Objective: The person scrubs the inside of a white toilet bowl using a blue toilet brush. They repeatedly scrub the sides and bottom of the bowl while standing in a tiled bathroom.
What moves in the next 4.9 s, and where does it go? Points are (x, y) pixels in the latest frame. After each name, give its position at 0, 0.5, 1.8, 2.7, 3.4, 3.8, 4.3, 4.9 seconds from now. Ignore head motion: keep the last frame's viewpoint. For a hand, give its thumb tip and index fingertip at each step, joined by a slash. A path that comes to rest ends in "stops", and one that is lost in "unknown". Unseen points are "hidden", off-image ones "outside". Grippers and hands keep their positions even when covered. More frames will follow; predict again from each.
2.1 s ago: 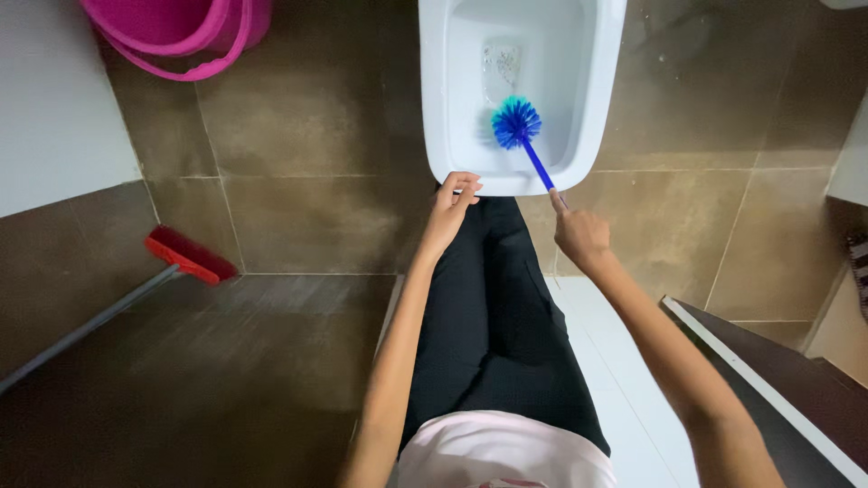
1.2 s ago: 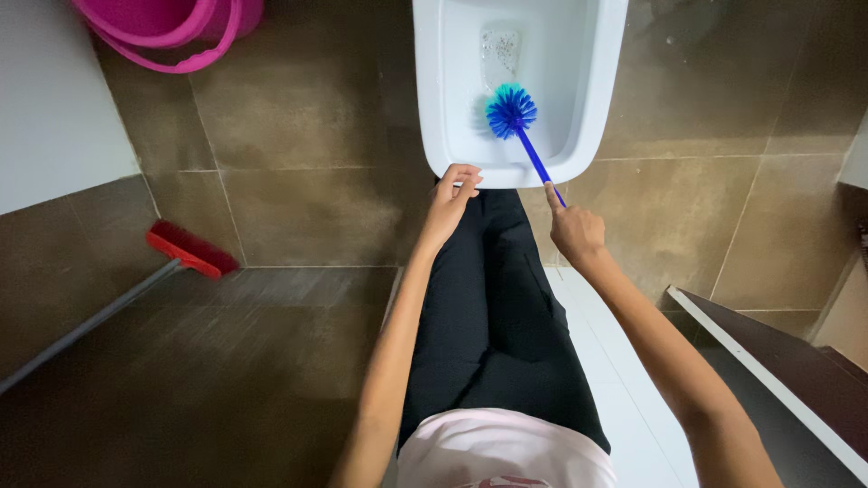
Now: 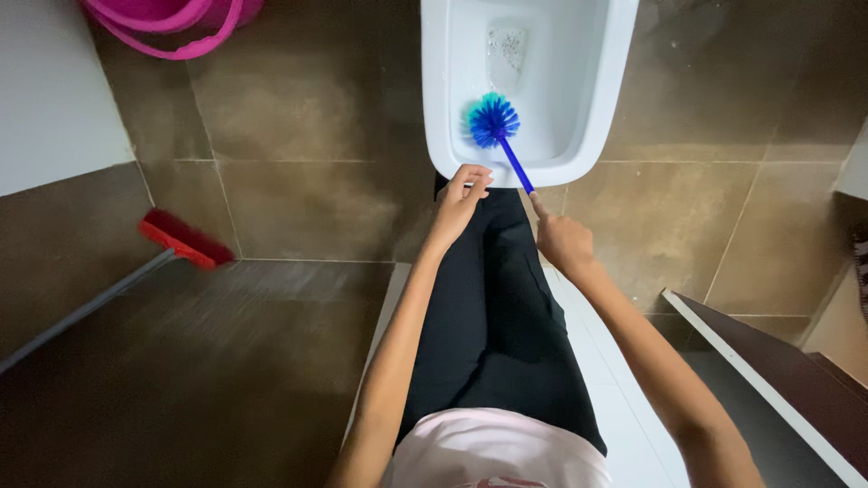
blue toilet brush: (517, 167) (528, 171) (510, 129) (544, 185) (549, 197) (551, 206) (543, 201) (544, 202)
left hand: (484, 177)/(487, 173) (478, 175)/(482, 170) (482, 174)/(486, 168) (480, 258)/(488, 246) stops
right hand: (543, 226)/(535, 194) (552, 230)/(545, 194) (530, 180)/(520, 138) (546, 233)/(544, 196) (553, 242)/(547, 204) (553, 246)/(546, 209) (549, 239)/(540, 208) (549, 238)/(541, 206)

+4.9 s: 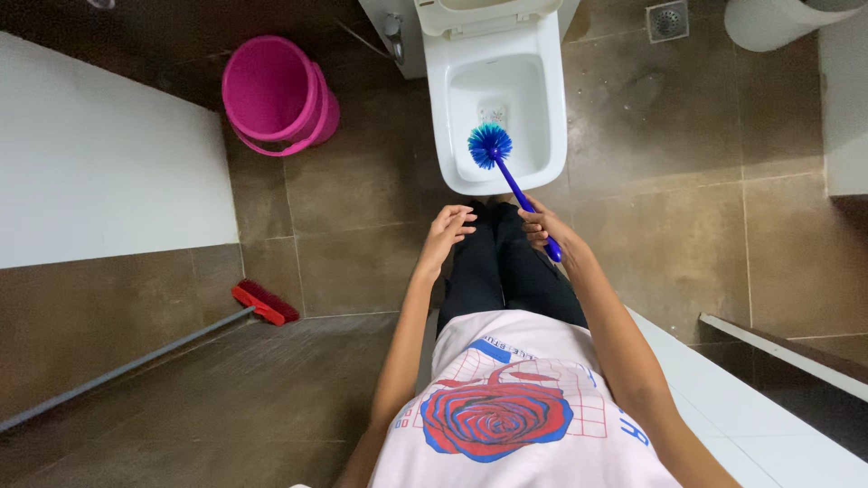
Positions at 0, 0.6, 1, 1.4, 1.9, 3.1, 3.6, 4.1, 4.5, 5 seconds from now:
blue toilet brush: (514, 187) (517, 189) (508, 179) (510, 180) (496, 111) (489, 124) (479, 125) (487, 144) (502, 171) (479, 133)
left hand: (462, 211)/(471, 210) (459, 207)/(467, 205) (446, 212)/(455, 210) (452, 174)/(460, 176) (463, 170)/(470, 173) (454, 161)/(460, 160) (456, 167)/(462, 169) (466, 165)/(471, 163) (466, 165)/(472, 164) (474, 169)/(479, 170)
right hand: (522, 210)/(515, 195) (526, 208)/(521, 213) (509, 201)/(511, 205) (519, 210)/(511, 198) (494, 134)/(499, 127) (487, 148)/(492, 138) (490, 154)/(491, 140) (504, 165)/(500, 152) (531, 197)/(518, 176) (495, 169)/(494, 145)

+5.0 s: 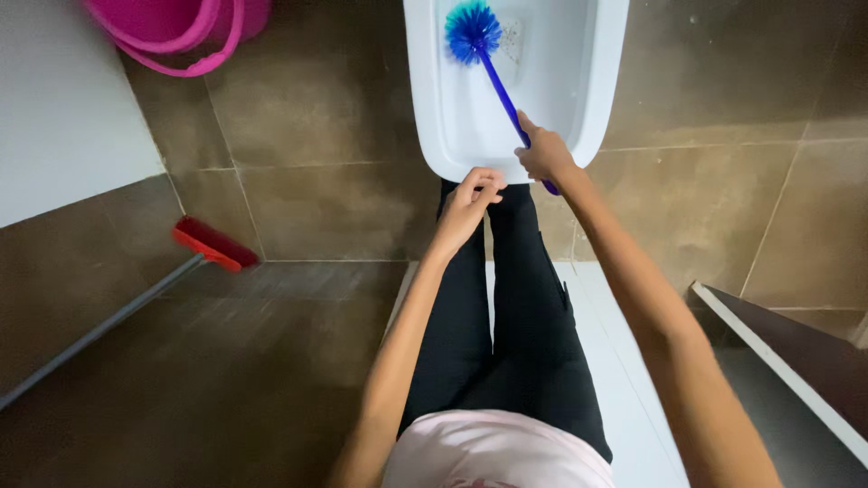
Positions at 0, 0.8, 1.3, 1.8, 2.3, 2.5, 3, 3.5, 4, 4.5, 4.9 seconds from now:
blue toilet brush: (502, 91) (573, 125) (579, 87) (582, 66) (572, 97) (508, 148) (537, 162) (584, 121) (506, 51) (531, 74) (552, 76)
left hand: (495, 182)/(501, 177) (488, 179)/(494, 173) (482, 180)/(488, 175) (480, 187)/(487, 182) (475, 178)/(481, 172) (475, 174)/(482, 170) (482, 178)/(488, 174) (478, 181)/(485, 175) (478, 183)/(484, 179) (472, 176)/(478, 173) (471, 175)/(477, 171)
right hand: (520, 151)/(521, 109) (600, 168)/(586, 128) (599, 149)/(591, 105) (612, 127)/(604, 84) (605, 155)/(590, 108) (550, 193)/(534, 157) (578, 186)/(550, 157) (612, 147)/(593, 120) (537, 95)/(528, 61) (525, 105)/(534, 83) (544, 110)/(555, 88)

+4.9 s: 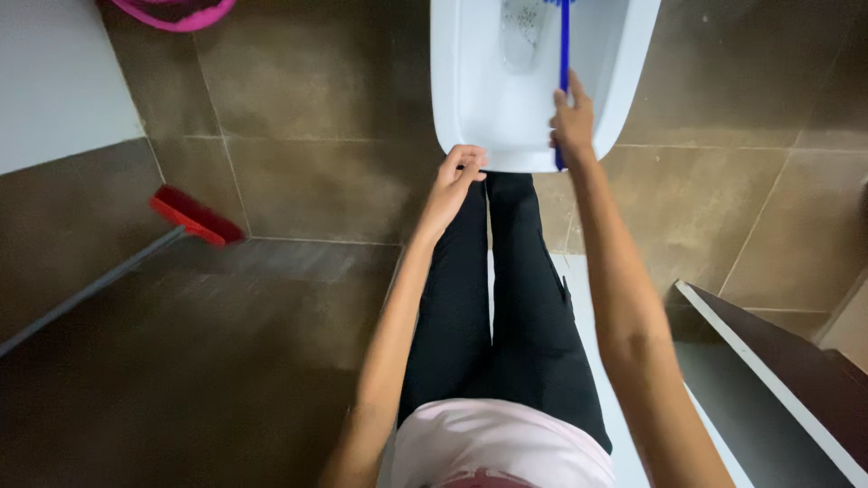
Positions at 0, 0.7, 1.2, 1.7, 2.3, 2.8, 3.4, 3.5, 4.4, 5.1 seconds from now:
blue toilet brush: (564, 57) (525, 47) (563, 51) (559, 44) (507, 50) (520, 125) (527, 122) (523, 68) (543, 125) (550, 148)
right hand: (554, 93)/(566, 70) (534, 98)/(541, 69) (550, 91)/(559, 65) (538, 80)/(553, 63) (510, 97)/(517, 65) (547, 169)/(535, 130) (568, 162)/(546, 126) (549, 123)/(538, 81) (580, 169)/(558, 132) (588, 201)/(569, 162)

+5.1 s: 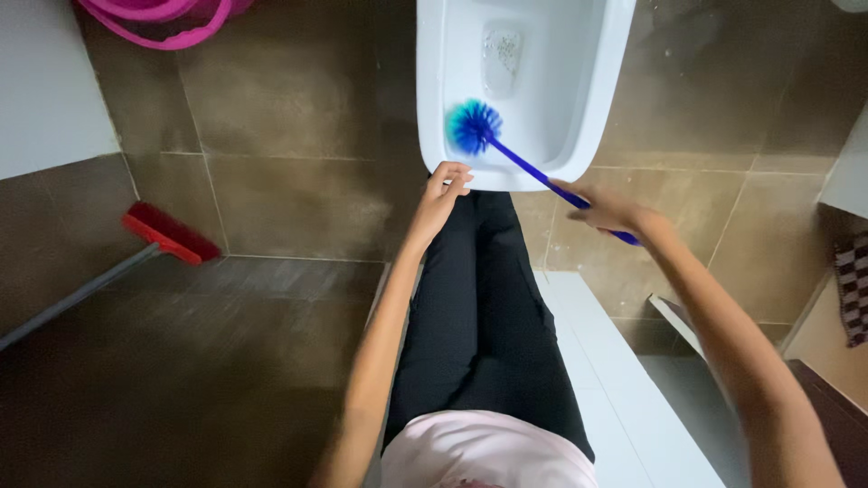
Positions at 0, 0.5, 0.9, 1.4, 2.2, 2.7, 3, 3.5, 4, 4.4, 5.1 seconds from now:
blue toilet brush: (532, 169) (508, 106) (509, 112) (530, 183) (533, 152) (553, 189) (563, 196) (572, 202) (566, 193) (549, 190) (542, 124)
left hand: (461, 175)/(467, 170) (464, 177)/(470, 174) (468, 178)/(473, 175) (464, 175)/(469, 170) (489, 182)/(495, 181) (509, 271)/(506, 264) (535, 302)/(526, 300) (545, 316)/(532, 308) (545, 311)/(538, 312) (538, 295)/(531, 295) (503, 231)/(494, 230)
right hand: (569, 220)/(550, 182) (533, 155)/(522, 114) (531, 162)/(523, 123) (564, 222)/(554, 195) (530, 206)/(541, 179) (529, 228)/(535, 230) (534, 234)/(541, 234) (535, 245)/(540, 239) (531, 250)/(536, 243) (520, 255)/(520, 249) (525, 146)/(532, 151)

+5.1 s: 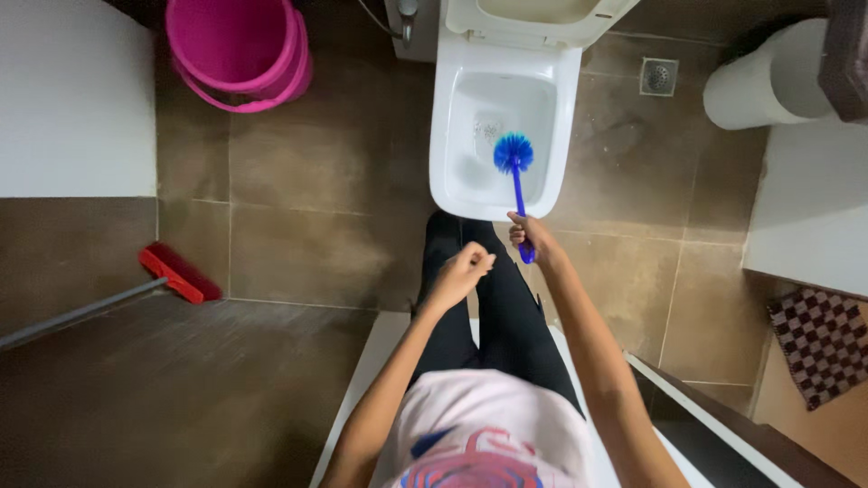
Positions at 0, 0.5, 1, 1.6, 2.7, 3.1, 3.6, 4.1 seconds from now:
blue toilet brush: (518, 194) (500, 149) (503, 158) (473, 156) (485, 214) (490, 211) (479, 196) (467, 151)
left hand: (490, 260)/(483, 262) (455, 215)/(452, 220) (463, 203)/(458, 207) (465, 201)/(462, 203) (478, 199)/(475, 202) stops
right hand: (506, 210)/(511, 214) (491, 167)/(489, 175) (499, 172)/(495, 180) (468, 175)/(475, 181) (517, 250)/(515, 235) (524, 242)/(521, 233) (500, 226)/(501, 216) (465, 173)/(470, 179)

